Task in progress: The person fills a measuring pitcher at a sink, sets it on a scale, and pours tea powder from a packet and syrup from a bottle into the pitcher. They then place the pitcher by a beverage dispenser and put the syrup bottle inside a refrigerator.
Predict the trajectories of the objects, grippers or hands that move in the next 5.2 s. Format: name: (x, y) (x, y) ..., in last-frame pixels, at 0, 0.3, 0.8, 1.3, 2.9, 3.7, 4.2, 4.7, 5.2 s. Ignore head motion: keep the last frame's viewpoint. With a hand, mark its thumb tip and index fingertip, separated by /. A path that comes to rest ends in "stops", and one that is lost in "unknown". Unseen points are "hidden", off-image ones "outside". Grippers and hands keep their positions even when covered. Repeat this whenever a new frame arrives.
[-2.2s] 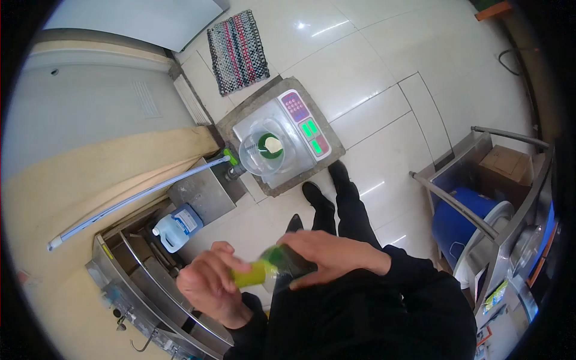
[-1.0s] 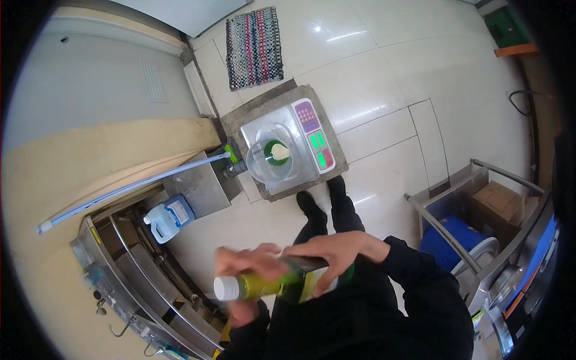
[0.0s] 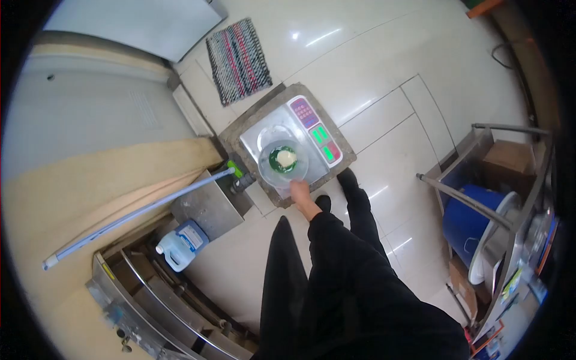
green syrup bottle with white cap: (268, 273) (258, 285) (315, 247) (475, 328) hidden (490, 349) (493, 339) (500, 334) (506, 330)
clear plastic measuring pitcher: (284, 162) (345, 209) (452, 329) outside outside hidden hidden hidden hidden
blue and green Nestea powder packet: (511, 285) (511, 285) (511, 285) (511, 285) (494, 333) (491, 349) (496, 337) (504, 329) (506, 330)
left hand: (283, 275)/(282, 284) (269, 272)/(267, 280) (345, 228)/(331, 226) (494, 324)/(499, 315) (509, 328)/(506, 328) (497, 346)/(498, 345) (501, 335)/(500, 335) (508, 327)/(508, 327) (509, 328)/(510, 328)
right hand: (291, 182)/(290, 177) (347, 217)/(341, 220) (430, 320)/(426, 315) outside/(419, 359) outside outside outside (490, 348)/(491, 348) (490, 347)/(490, 347)

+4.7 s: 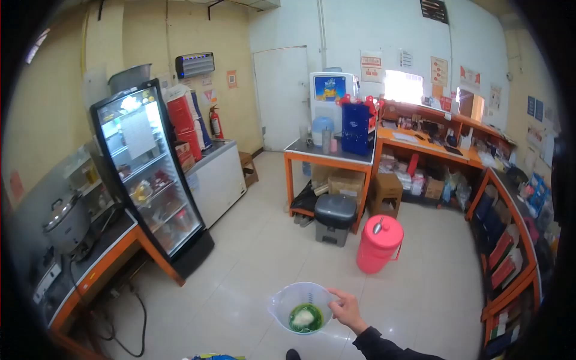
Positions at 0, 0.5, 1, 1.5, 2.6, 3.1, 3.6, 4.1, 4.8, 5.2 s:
green syrup bottle with white cap: (240, 357) (247, 240) (249, 204) (258, 161) (366, 198) (411, 213) (458, 221) (484, 203) (521, 190) (525, 195)
clear plastic measuring pitcher: (303, 308) (307, 154) (288, 115) (287, 110) (324, 111) hidden hidden hidden hidden hidden
blue and green Nestea powder packet: (219, 357) (251, 212) (253, 179) (265, 143) (376, 182) (431, 199) (479, 211) (506, 200) (523, 198) (526, 192)
left hand: (199, 358)/(198, 356) (237, 209)/(233, 207) (245, 176)/(243, 175) (260, 141)/(259, 140) (379, 171)/(380, 170) (430, 192)/(433, 191) (475, 201)/(480, 202) (494, 183)/(495, 182) (526, 179)/(525, 180) (531, 185)/(531, 183)
right hand: (334, 302)/(330, 290) (333, 203)/(332, 197) (303, 139)/(305, 137) (298, 131)/(303, 131) (367, 177)/(378, 176) (432, 194)/(433, 195) (483, 203)/(483, 206) (509, 195)/(508, 197) (524, 190)/(526, 193) (528, 185)/(530, 187)

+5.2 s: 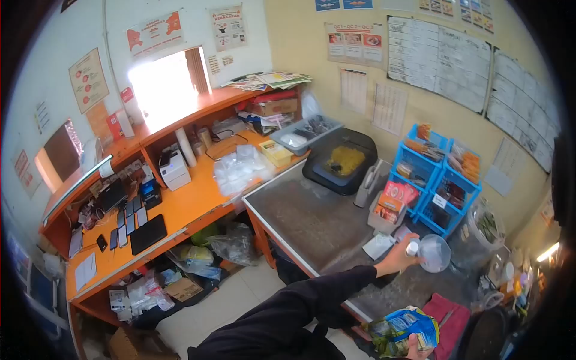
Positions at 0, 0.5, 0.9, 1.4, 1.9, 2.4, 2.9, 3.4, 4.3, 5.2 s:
blue and green Nestea powder packet: (403, 332) (352, 255) (326, 229) (317, 228) (325, 225) (306, 220) (302, 230) (305, 235) (302, 226) (299, 224)
left hand: (422, 259)/(418, 240) (338, 258)/(345, 255) (317, 224)/(321, 223) (311, 218)/(316, 219) (306, 236)/(311, 234) (293, 238)/(297, 236) (285, 234)/(290, 240) (288, 239)/(293, 243) (289, 228)/(292, 226) (289, 221)/(295, 220)
right hand: (414, 333)/(427, 323) (359, 258)/(367, 253) (332, 229)/(338, 229) (329, 225)/(337, 227) (336, 220)/(341, 221) (307, 241)/(307, 241) (308, 244)/(306, 245) (315, 246)/(310, 248) (304, 247)/(307, 239) (298, 239)/(311, 229)

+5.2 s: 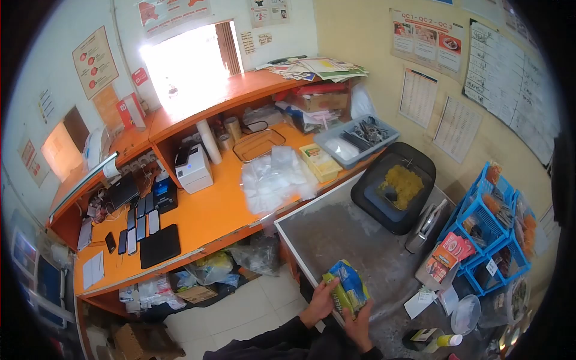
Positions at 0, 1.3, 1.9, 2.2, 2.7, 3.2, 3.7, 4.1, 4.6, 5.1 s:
blue and green Nestea powder packet: (347, 287) (342, 279) (348, 271) (363, 263) (402, 258) (402, 256) (400, 252) (394, 257) (398, 267) (386, 289)
left hand: (334, 280)/(341, 276) (337, 273)/(344, 273) (344, 263)/(352, 265) (366, 257)/(369, 259) (410, 248)/(406, 261) (405, 250)/(403, 261) (408, 249)/(406, 258) (404, 252)/(402, 260) (398, 263)/(400, 258) (382, 289)/(387, 278)
right hand: (343, 310)/(360, 296) (354, 296)/(356, 287) (423, 234)/(431, 231) (423, 233)/(432, 232) (419, 259)/(428, 258) (402, 262)/(413, 265) (421, 241)/(422, 246) (414, 247)/(415, 251) (410, 263)/(419, 260) (404, 321)/(415, 325)

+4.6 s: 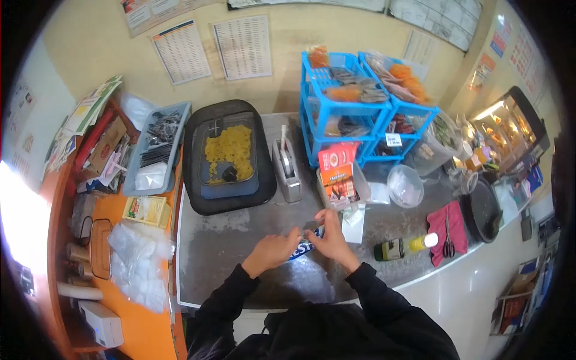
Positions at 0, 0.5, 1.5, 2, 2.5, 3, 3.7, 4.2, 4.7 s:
green syrup bottle with white cap: (400, 247) (400, 247) (401, 345) outside hidden hidden hidden hidden hidden
blue and green Nestea powder packet: (304, 245) (317, 271) outside outside hidden hidden hidden hidden hidden
left hand: (301, 243)/(297, 234) (314, 279)/(306, 261) outside unknown
right hand: (311, 229)/(317, 218) (366, 275)/(378, 261) outside/(401, 355) unknown

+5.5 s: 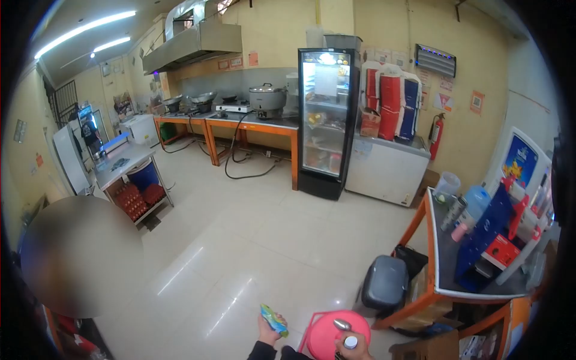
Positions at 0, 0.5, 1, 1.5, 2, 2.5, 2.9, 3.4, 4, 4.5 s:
green syrup bottle with white cap: (348, 346) (293, 214) (288, 165) (311, 143) (304, 124) (293, 124) (295, 127) (297, 131) (327, 68) (339, 68)
blue and green Nestea powder packet: (274, 320) (195, 294) (226, 216) (294, 123) (301, 109) (287, 112) (291, 113) (298, 123) (307, 90) (306, 90)
glass refrigerator door with black frame: (325, 115) (325, 115) (325, 115) (328, 101) (337, 99) (343, 92) (374, 113) stops
left hand: (259, 313)/(273, 314) (189, 285)/(201, 296) (235, 216)/(228, 219) (296, 123)/(294, 123) (304, 109)/(302, 108) (286, 114)/(288, 113) (291, 114)/(293, 114) (297, 124)/(299, 123) (309, 93)/(309, 92) (310, 93)/(309, 92)
right hand: (337, 342)/(342, 345) (283, 210)/(288, 213) (283, 163)/(286, 164) (309, 141)/(310, 143) (305, 122)/(305, 123) (292, 124)/(299, 123) (299, 141)/(307, 141) (297, 130)/(303, 131) (329, 60)/(330, 59) (337, 64)/(338, 64)

